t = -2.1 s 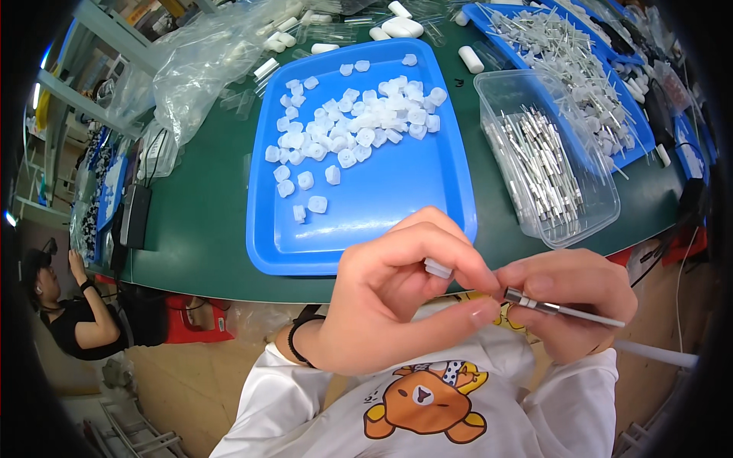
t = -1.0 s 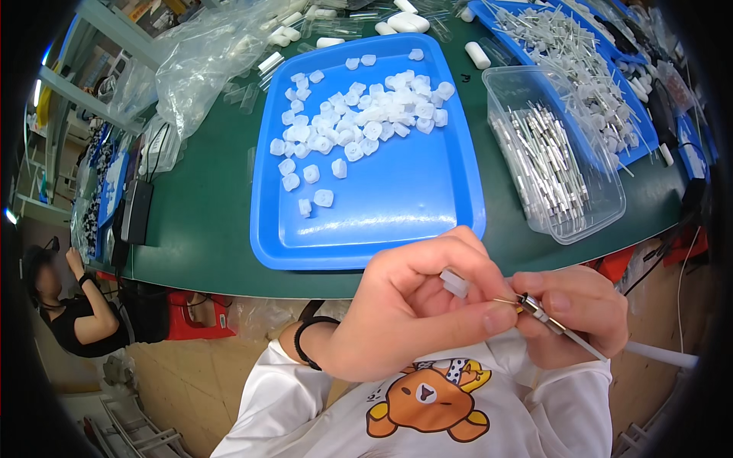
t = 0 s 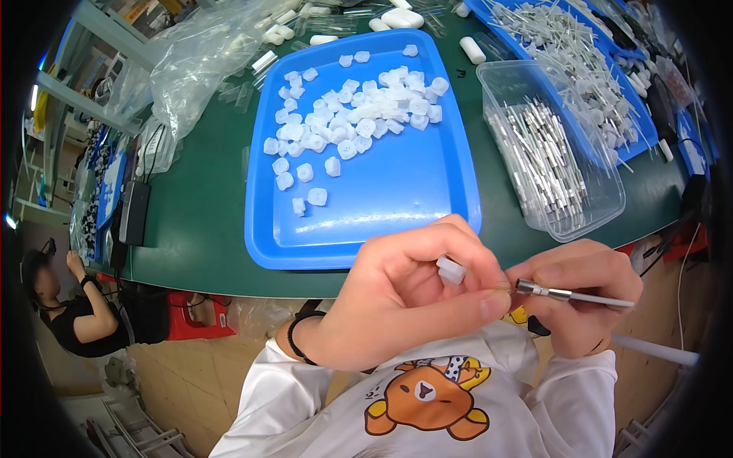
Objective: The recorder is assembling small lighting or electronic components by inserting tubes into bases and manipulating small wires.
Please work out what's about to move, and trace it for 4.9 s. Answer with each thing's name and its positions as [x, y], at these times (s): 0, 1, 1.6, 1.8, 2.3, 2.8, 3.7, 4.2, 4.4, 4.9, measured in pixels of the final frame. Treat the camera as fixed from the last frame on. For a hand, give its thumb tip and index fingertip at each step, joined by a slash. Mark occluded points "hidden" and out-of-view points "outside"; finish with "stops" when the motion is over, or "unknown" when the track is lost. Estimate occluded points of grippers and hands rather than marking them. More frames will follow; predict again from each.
metal tube with white stem: [569, 295] [590, 353] [571, 349] [565, 355] [564, 354] [555, 355] [554, 356] [544, 348] [542, 325] [560, 333]
translucent white plastic base: [451, 270] [518, 306] [515, 302] [520, 310] [514, 305] [516, 319] [524, 317] [519, 315] [509, 301] [508, 299]
left hand: [493, 314]/[498, 285] [500, 313]/[499, 261] [502, 316]/[496, 268] [504, 319]/[497, 273] [500, 313]/[497, 273] [496, 327]/[504, 287] [499, 325]/[506, 278] [496, 321]/[502, 279] [492, 309]/[489, 274] [500, 313]/[493, 267]
right hand: [506, 310]/[539, 271] [533, 346]/[567, 322] [519, 345]/[571, 325] [510, 359]/[570, 336] [511, 355]/[567, 333] [511, 368]/[565, 342] [511, 369]/[562, 345] [509, 364]/[553, 346] [509, 342]/[548, 318] [507, 329]/[539, 299]

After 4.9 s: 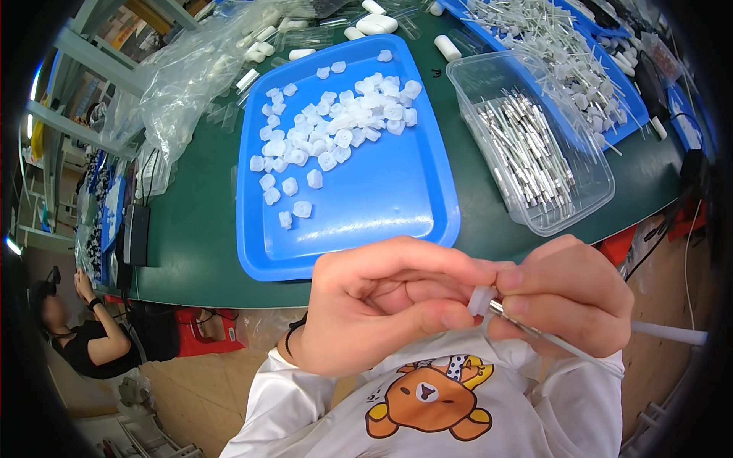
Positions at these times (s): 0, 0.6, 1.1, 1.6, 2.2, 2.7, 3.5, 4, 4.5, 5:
metal tube with white stem: [541, 333] [548, 253] [526, 246] [522, 250] [544, 265] hidden hidden hidden hidden hidden
translucent white plastic base: [481, 301] [496, 309] [485, 301] [489, 313] [502, 318] hidden hidden hidden hidden hidden
left hand: [469, 317]/[464, 269] [466, 342]/[453, 264] [472, 309]/[462, 301] [474, 323]/[463, 309] [491, 327]/[482, 307] [320, 192]/[303, 160] [318, 199]/[313, 182] [317, 198]/[315, 176] [322, 199]/[315, 173] [329, 204]/[316, 170]
right hand: [484, 330]/[514, 299] [533, 269]/[514, 275] [503, 267]/[494, 267] [507, 274]/[493, 271] [508, 304]/[510, 291] [626, 89]/[612, 66] [514, 139]/[529, 134] [535, 102]/[538, 99] [524, 119]/[537, 118] [544, 115]/[555, 118]

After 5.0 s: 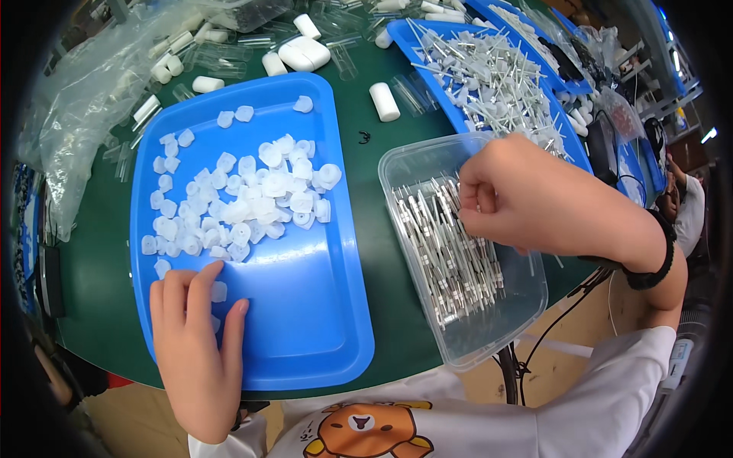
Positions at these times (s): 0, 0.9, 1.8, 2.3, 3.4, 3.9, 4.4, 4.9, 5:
metal tube with white stem: hidden hidden hidden hidden [492, 256] [502, 250] [546, 208] [540, 201] [533, 201]
bunch of metal tubes with white stems: hidden hidden hidden hidden [498, 260] [506, 256] [545, 246] [594, 215] [584, 225]
left hand: [232, 309]/[213, 273] [240, 310]/[216, 273] [234, 310]/[216, 274] [236, 307]/[216, 272] [210, 296]/[210, 272] unknown
right hand: [492, 220]/[503, 224] [521, 293]/[507, 281] [503, 291]/[495, 282] [491, 291]/[492, 278] [509, 222]/[492, 126] [512, 221]/[465, 212] [547, 223]/[473, 160] [544, 187]/[492, 186] [530, 180]/[485, 193]

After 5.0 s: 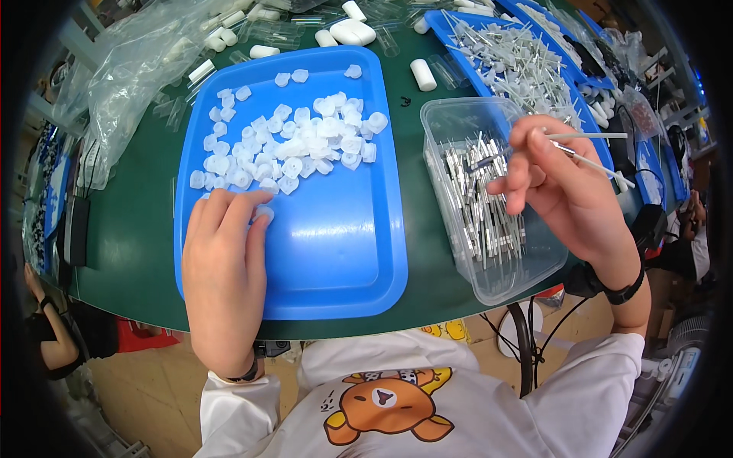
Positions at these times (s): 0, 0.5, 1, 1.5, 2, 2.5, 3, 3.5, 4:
metal tube with white stem: [544, 140] [524, 152] [541, 237] [530, 325] [538, 336] [510, 345] [512, 381] [492, 388] [495, 382]
bunch of metal tubes with white stems: [589, 160] [599, 167] [640, 225] [603, 310] [608, 322] [577, 358] [568, 407] [550, 414] [559, 407]
translucent white plastic base: [265, 213] [288, 221] [407, 301] [423, 307] [389, 293] [404, 282] [421, 319] [404, 333] [397, 331]
left hand: [256, 218]/[259, 198] [282, 234]/[286, 210] [382, 317]/[399, 266] [393, 317]/[413, 273] [391, 313]/[415, 282] [377, 294]/[412, 243] [397, 324]/[423, 293] [374, 294]/[418, 320] [359, 295]/[404, 318]
right hand: [540, 122]/[505, 134] [535, 126]/[512, 150] [647, 178]/[590, 189] [637, 315]/[591, 337] [584, 341]/[589, 358] [501, 376]/[550, 386] [497, 434]/[525, 440] [495, 429]/[496, 448] [505, 431]/[510, 430]

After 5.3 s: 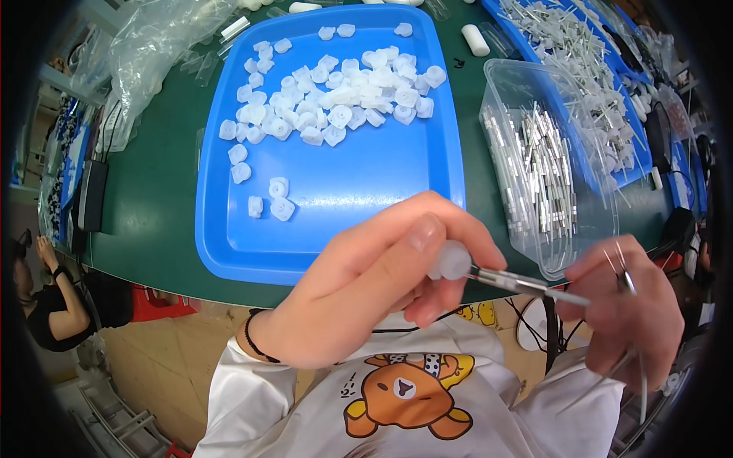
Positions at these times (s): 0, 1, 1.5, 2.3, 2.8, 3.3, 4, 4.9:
metal tube with white stem: [533, 287] [503, 196] [507, 196] [540, 252] [566, 304] [594, 364] [591, 373] [579, 372]
bunch of metal tubes with white stems: [632, 321] [625, 114] [630, 145] [640, 265] [629, 340] [623, 420] [611, 429] [599, 429]
translucent white plastic base: [451, 261] [389, 209] [391, 209] [419, 243] [472, 280] [490, 315] [497, 327] [492, 316]
left hand: [435, 221]/[468, 255] [410, 200]/[430, 212] [409, 198]/[432, 213] [447, 239]/[454, 247] [458, 297]/[504, 259] [483, 350]/[493, 270] [485, 374]/[492, 283] [492, 346]/[484, 273]
right hand: [565, 329]/[588, 324] [634, 90]/[583, 60] [645, 95]/[631, 107] [534, 300]/[543, 218] [500, 334]/[531, 285] [534, 352]/[559, 352] [519, 375]/[554, 358] [510, 353]/[544, 343]

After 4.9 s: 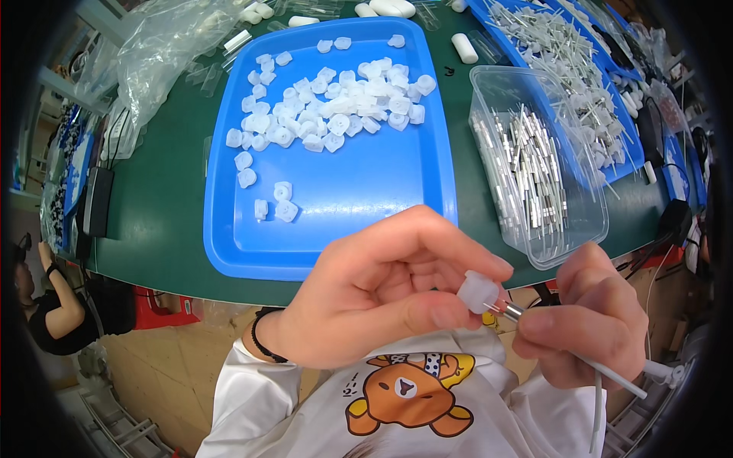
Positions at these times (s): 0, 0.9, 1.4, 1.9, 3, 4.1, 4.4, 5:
metal tube with white stem: [570, 350] [566, 365] [547, 370] [556, 287] [534, 287] hidden hidden hidden
bunch of metal tubes with white stems: [597, 406] [593, 416] [592, 414] [630, 276] [592, 274] [637, 95] [606, 123] [605, 166]
translucent white plastic base: [478, 292] [480, 303] [471, 323] [472, 319] [463, 352] hidden hidden hidden
left hand: [475, 312]/[471, 257] [489, 332]/[475, 266] [456, 371]/[466, 288] [412, 384]/[441, 259] [436, 334]/[433, 312] [324, 183]/[324, 146] [332, 187]/[327, 145] [347, 184]/[345, 166]
right hand: [503, 337]/[532, 320] [477, 362]/[519, 338] [464, 377]/[497, 350] [509, 307]/[533, 294] [506, 314]/[506, 298] [619, 52]/[610, 94] [599, 65]/[569, 112] [597, 87]/[583, 175]

